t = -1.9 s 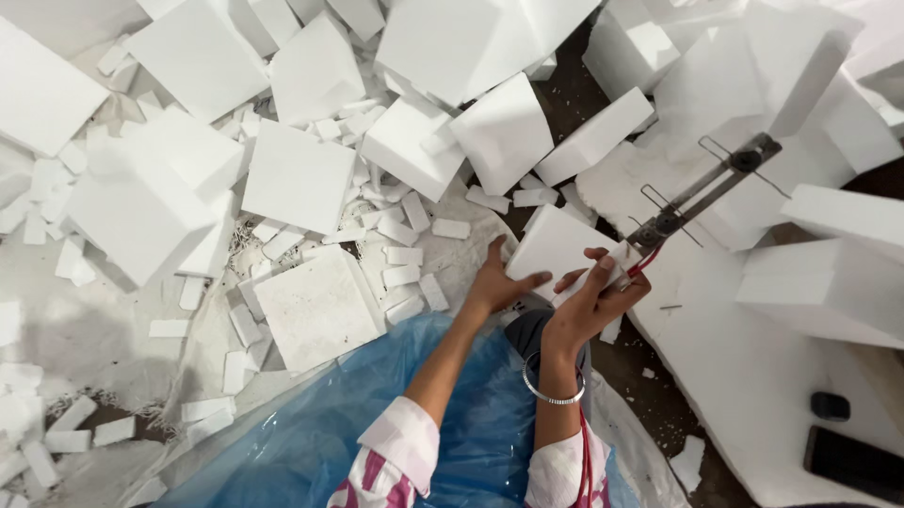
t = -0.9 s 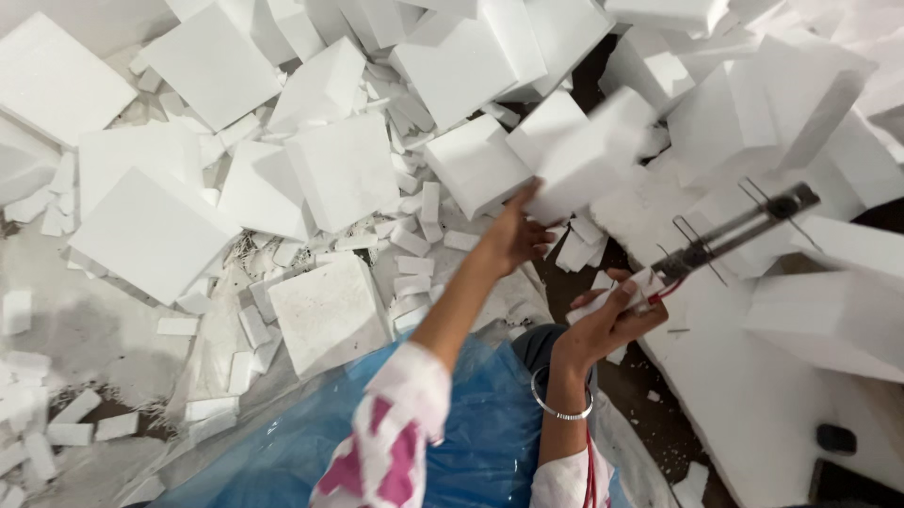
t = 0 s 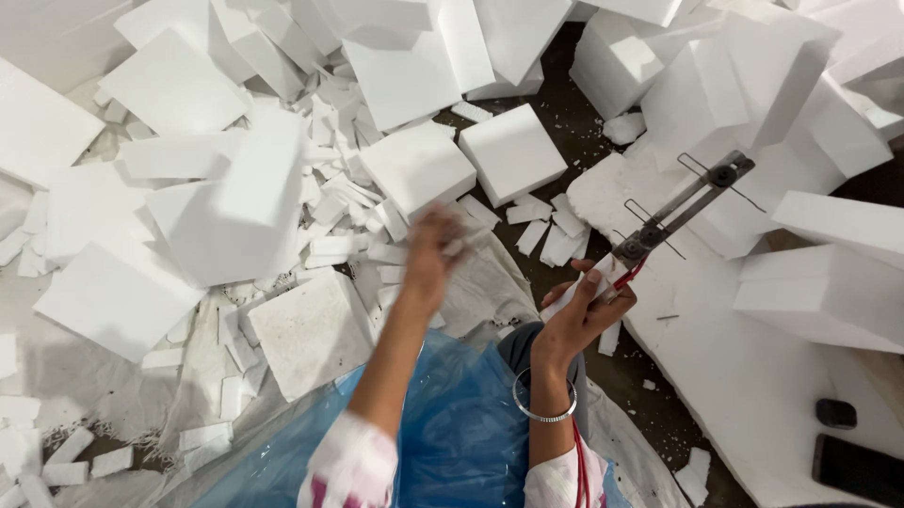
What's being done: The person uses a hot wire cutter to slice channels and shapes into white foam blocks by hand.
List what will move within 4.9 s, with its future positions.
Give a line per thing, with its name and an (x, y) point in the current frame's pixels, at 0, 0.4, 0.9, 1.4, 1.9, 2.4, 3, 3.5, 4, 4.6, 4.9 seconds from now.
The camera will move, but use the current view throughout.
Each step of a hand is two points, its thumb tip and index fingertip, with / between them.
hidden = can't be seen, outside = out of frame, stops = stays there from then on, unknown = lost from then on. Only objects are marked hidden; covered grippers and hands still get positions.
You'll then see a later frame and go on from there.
hot wire cutter: (655, 230) (657, 229) (652, 226) (659, 225) (632, 223) (609, 220) (381, 286) (357, 300) (346, 305) (509, 285) (423, 269)
square white foam block: (513, 152) (524, 126) (477, 103) (257, 97) (227, 386) (141, 394) (189, 408) (187, 396) (149, 396) (241, 352) (201, 422)
left hand: (434, 212)/(442, 207) (536, 155)/(502, 173) (447, 125)/(450, 127) (235, 170)/(261, 144) (159, 390)/(172, 336) (158, 414)/(158, 367) (198, 426)/(225, 384) (207, 419)/(224, 386) (184, 417)/(191, 388) (262, 368)/(247, 329) (236, 428)/(240, 408)
right hand: (599, 271)/(604, 277) (598, 269)/(602, 280) (598, 263)/(604, 273) (601, 263)/(608, 273) (580, 271)/(598, 267) (560, 278)/(580, 273) (376, 358)/(394, 333) (358, 372)/(370, 357) (346, 372)/(359, 359) (465, 344)/(485, 337) (415, 344)/(434, 327)

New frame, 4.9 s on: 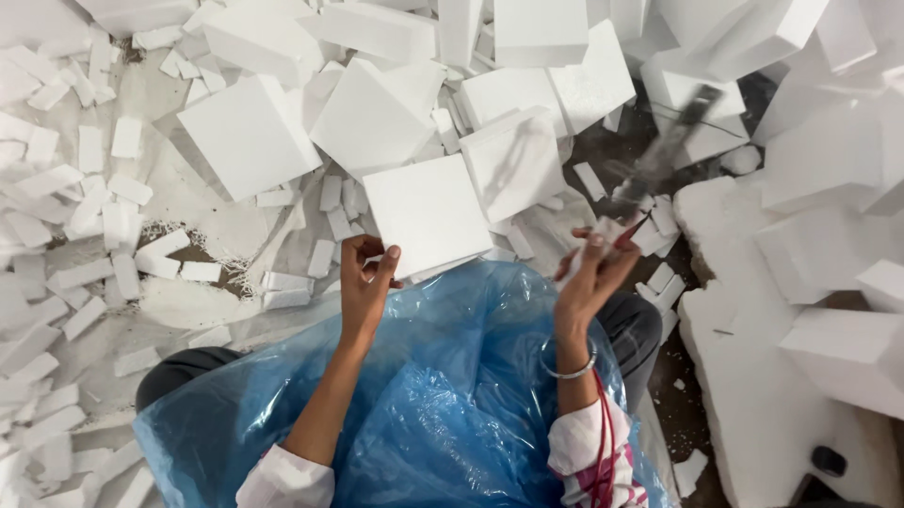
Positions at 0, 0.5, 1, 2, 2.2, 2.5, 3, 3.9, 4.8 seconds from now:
hot wire cutter: (640, 181) (488, 216) (466, 227) (447, 232) (437, 233) (420, 237) (408, 238) (588, 187) (562, 185)
left hand: (394, 249)/(381, 242) (391, 246)/(375, 241) (394, 247)/(374, 234) (392, 247)/(377, 225) (394, 248)/(377, 226) (393, 247)/(377, 224) (396, 245)/(377, 228) (412, 201)/(412, 169) (371, 218)/(355, 193)
right hand: (598, 236)/(608, 233) (500, 290)/(509, 275) (484, 296)/(494, 286) (462, 296)/(474, 283) (455, 298)/(465, 286) (440, 303)/(449, 288) (429, 305)/(437, 290) (564, 245)/(576, 239) (547, 242)/(557, 235)

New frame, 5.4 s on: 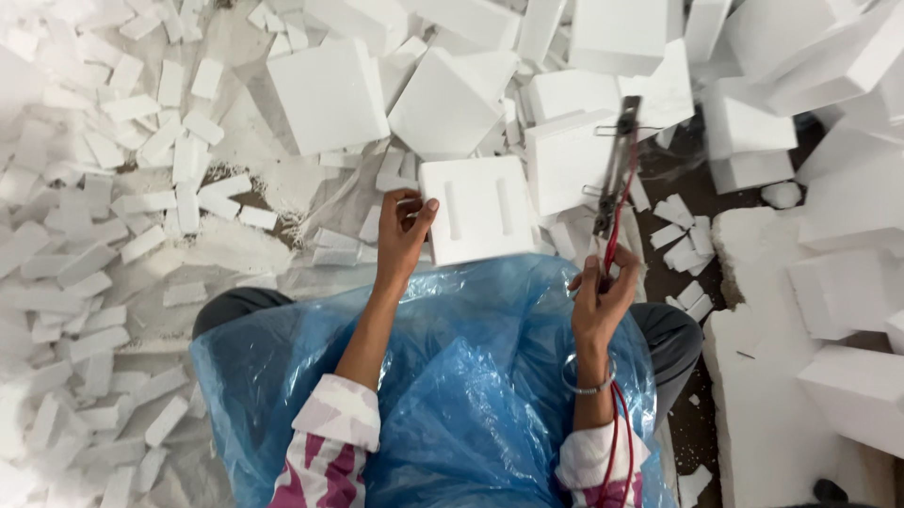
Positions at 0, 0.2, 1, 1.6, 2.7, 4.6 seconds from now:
hot wire cutter: (612, 190) (581, 200) (521, 213) (499, 215) (500, 216) hidden
square white foam block: (476, 210) (478, 206) (468, 210) (472, 203) (473, 205) outside
square white foam block: (328, 97) (328, 97) (328, 97) (328, 97) (328, 97) (401, 149)
left hand: (435, 203)/(421, 196) (439, 204)/(426, 205) (443, 204)/(426, 194) (443, 209)/(424, 194) (446, 208)/(426, 193) (358, 191)/(361, 207)
right hand: (594, 257)/(606, 249) (577, 272)/(585, 262) (535, 280)/(550, 271) (511, 284)/(524, 278) (508, 292)/(517, 278) unknown

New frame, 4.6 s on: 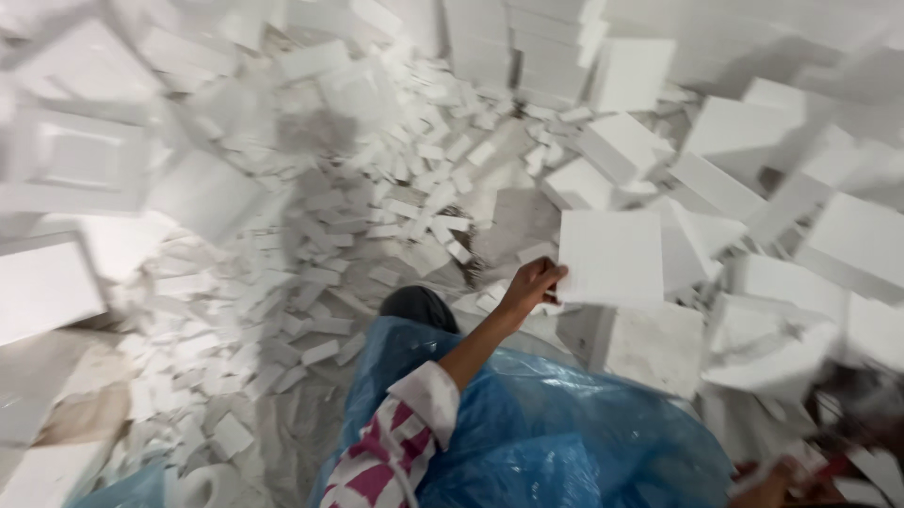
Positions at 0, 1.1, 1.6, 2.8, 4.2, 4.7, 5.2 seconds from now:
hot wire cutter: hidden (725, 365) (716, 362) (667, 343) (842, 433) (786, 382) (709, 357)
square white foam block: (610, 257) (673, 326) (666, 322) (668, 322) (665, 334) (659, 322) (653, 322)
left hand: (564, 266)/(555, 280) (628, 340)/(620, 291) (625, 339)/(618, 290) (625, 338)/(617, 291) (611, 310)/(605, 285) (615, 320)/(591, 287) (619, 322)/(603, 284)

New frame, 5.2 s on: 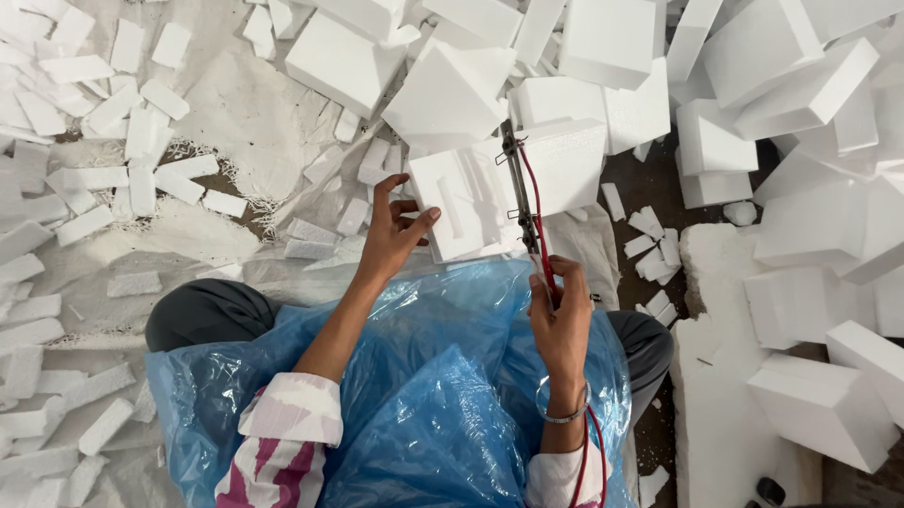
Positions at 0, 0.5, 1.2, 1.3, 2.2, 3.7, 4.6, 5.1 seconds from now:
hot wire cutter: (523, 206) (512, 207) (485, 211) (480, 212) (470, 213) (631, 203) (601, 207) (541, 208)
square white foam block: (442, 97) (442, 97) (442, 97) (442, 97) (442, 97) (430, 118) (472, 199) (479, 201)
left hand: (435, 212)/(402, 175) (435, 213)/(401, 173) (436, 216)/(402, 175) (436, 216)/(402, 175) (436, 215)/(403, 173) (419, 126)/(438, 89) (432, 201)/(402, 165) (443, 207)/(415, 163)
right hand: (534, 275)/(546, 266) (524, 271)/(537, 264) (499, 277)/(512, 267) (496, 278)/(508, 267) (494, 288)/(503, 276) (600, 264)/(607, 268) (577, 267)/(584, 271) (544, 281)/(555, 272)

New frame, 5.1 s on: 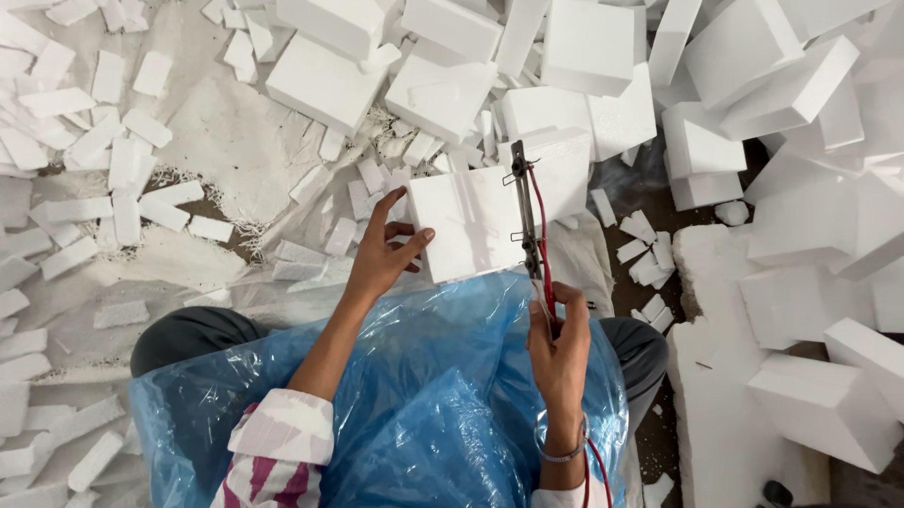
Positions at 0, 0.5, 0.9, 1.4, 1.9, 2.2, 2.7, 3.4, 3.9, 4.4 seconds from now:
hot wire cutter: (528, 230) (510, 237) (501, 240) (481, 241) (463, 245) (460, 247) (507, 233) (620, 229) (613, 231) (607, 230)
left hand: (431, 233)/(402, 189) (431, 233)/(402, 191) (430, 234)/(402, 193) (433, 233)/(407, 193) (433, 235)/(408, 195) (432, 233)/(406, 196) (431, 234)/(404, 195) (432, 248)/(416, 202) (438, 250)/(443, 240) (434, 257)/(450, 242)
right hand: (535, 302)/(546, 292) (520, 303)/(532, 295) (511, 305)/(522, 301) (489, 311)/(503, 304) (477, 317)/(490, 308) (474, 318)/(486, 305) (502, 314)/(514, 296) (584, 281)/(595, 279) (581, 279)/(589, 279) (574, 277)/(584, 278)

